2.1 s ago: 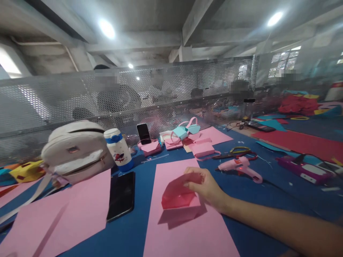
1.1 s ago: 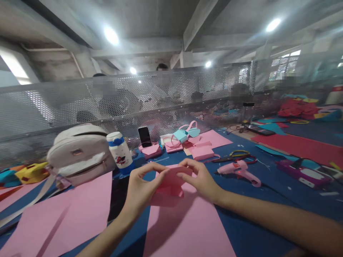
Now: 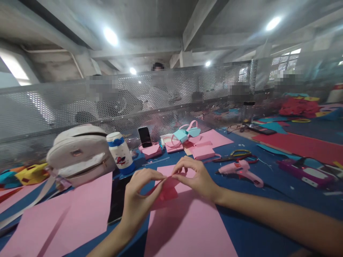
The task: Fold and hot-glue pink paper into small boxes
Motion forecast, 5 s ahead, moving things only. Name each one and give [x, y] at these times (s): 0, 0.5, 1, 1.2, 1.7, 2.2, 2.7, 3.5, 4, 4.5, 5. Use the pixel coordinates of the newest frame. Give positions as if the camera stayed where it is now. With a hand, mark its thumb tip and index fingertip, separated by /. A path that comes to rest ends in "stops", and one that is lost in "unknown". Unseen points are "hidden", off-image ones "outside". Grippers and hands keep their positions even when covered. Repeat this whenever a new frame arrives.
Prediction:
small pink folded paper box: [166, 191] [165, 193] [165, 194] [164, 193] [163, 194] [164, 195] [163, 196] [165, 194] [164, 190] [176, 197] [174, 217]
left hand: [163, 180]/[165, 182] [166, 181]/[169, 184] [167, 183]/[168, 187] [163, 181]/[165, 184] [168, 182]/[169, 185] [164, 180]/[168, 186] [163, 178]/[165, 183] [162, 176]/[163, 180] [156, 174]/[158, 180] [165, 179]/[166, 183] [172, 186]/[173, 201]
right hand: [170, 175]/[173, 177] [170, 179]/[174, 182] [170, 180]/[176, 183] [171, 176]/[175, 179] [171, 179]/[177, 184] [171, 178]/[176, 183] [171, 176]/[176, 180] [172, 175]/[173, 179] [171, 173]/[174, 175] [173, 173]/[175, 178] [171, 183]/[173, 189]

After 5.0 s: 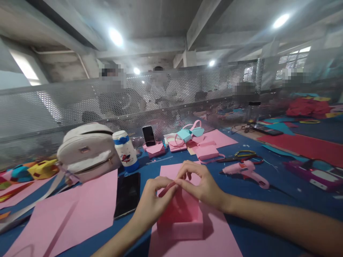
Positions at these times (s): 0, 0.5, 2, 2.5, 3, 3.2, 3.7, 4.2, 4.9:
small pink folded paper box: [180, 213] [175, 217] [175, 214] [172, 192] [168, 182] [168, 182] [167, 182] [165, 181] [172, 187]
left hand: [177, 183]/[178, 198] [176, 183]/[176, 197] [176, 180]/[170, 199] [168, 172]/[167, 184] [162, 170]/[164, 171] [162, 169]/[164, 171] [161, 168]/[163, 172] [161, 168]/[163, 171] [164, 169]/[165, 166]
right hand: [176, 180]/[179, 186] [175, 178]/[178, 184] [179, 163]/[181, 167] [180, 161]/[181, 165] [180, 161]/[181, 164] [180, 162]/[180, 164] [180, 160]/[180, 163] [180, 184]/[193, 195] [179, 174]/[175, 170]

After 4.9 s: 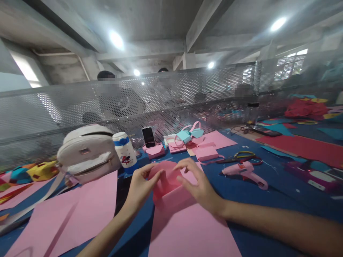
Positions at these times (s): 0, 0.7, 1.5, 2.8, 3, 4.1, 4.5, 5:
small pink folded paper box: [171, 188] [180, 190] [180, 194] [177, 179] [175, 179] [187, 191] [192, 203] [184, 179]
left hand: [164, 170]/[165, 167] [165, 170]/[168, 172] [176, 188]/[175, 182] [183, 196]/[179, 180] [172, 188]/[175, 181] [181, 199]/[182, 196] [180, 197]/[179, 206] [174, 183]/[170, 170]
right hand: [179, 175]/[174, 172] [179, 167]/[179, 170] [178, 167]/[181, 169] [177, 180]/[173, 174] [177, 182]/[173, 175] [201, 186]/[195, 192] [200, 189]/[201, 198] [198, 181]/[192, 168]

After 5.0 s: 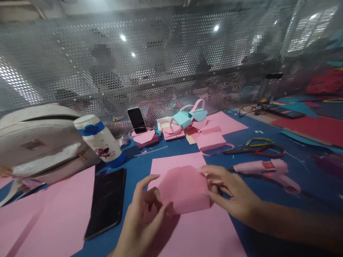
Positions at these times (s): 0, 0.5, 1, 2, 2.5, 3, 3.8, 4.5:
small pink folded paper box: [182, 191] [185, 193] [184, 194] [185, 196] [182, 198] [182, 197] [184, 198] [184, 202]
left hand: [166, 198]/[160, 177] [175, 206]/[175, 194] [170, 207]/[174, 197] [170, 209]/[175, 208] [188, 217]/[184, 212] [190, 214]/[184, 211] [194, 216]/[188, 218] [174, 212]/[175, 217]
right hand: [204, 190]/[194, 170] [200, 200]/[191, 191] [198, 200]/[192, 191] [205, 205]/[200, 200] [194, 213]/[191, 207] [189, 214]/[190, 210] [185, 213]/[193, 212] [196, 204]/[198, 206]

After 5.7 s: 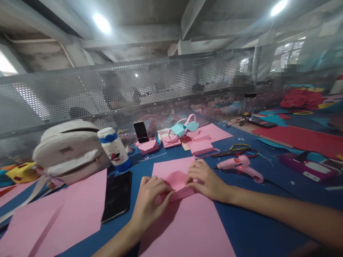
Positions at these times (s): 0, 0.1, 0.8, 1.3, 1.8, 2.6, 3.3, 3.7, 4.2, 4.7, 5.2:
left hand: [172, 190]/[173, 196] [172, 190]/[173, 196] [178, 191]/[176, 198] [169, 191]/[170, 197] [168, 190]/[169, 197] [185, 195]/[179, 201] [169, 191]/[170, 197] [168, 192]/[170, 199] [169, 192]/[169, 198] [169, 192]/[169, 198] [169, 193]/[168, 202]
right hand: [186, 184]/[188, 187] [186, 184]/[187, 188] [182, 189]/[185, 190] [186, 183]/[189, 187] [187, 183]/[190, 187] [182, 193]/[184, 196] [187, 183]/[190, 190] [187, 185]/[190, 190] stops

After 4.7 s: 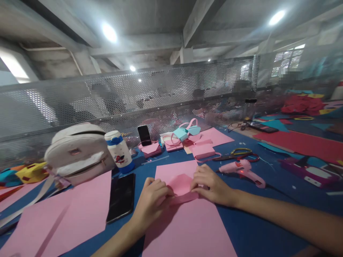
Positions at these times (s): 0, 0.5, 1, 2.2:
left hand: [173, 192]/[172, 199] [173, 194]/[172, 203] [174, 194]/[173, 197] [166, 183]/[168, 174]
right hand: [190, 187]/[192, 192] [191, 187]/[194, 193] [190, 188]/[193, 190] [194, 179]/[189, 176]

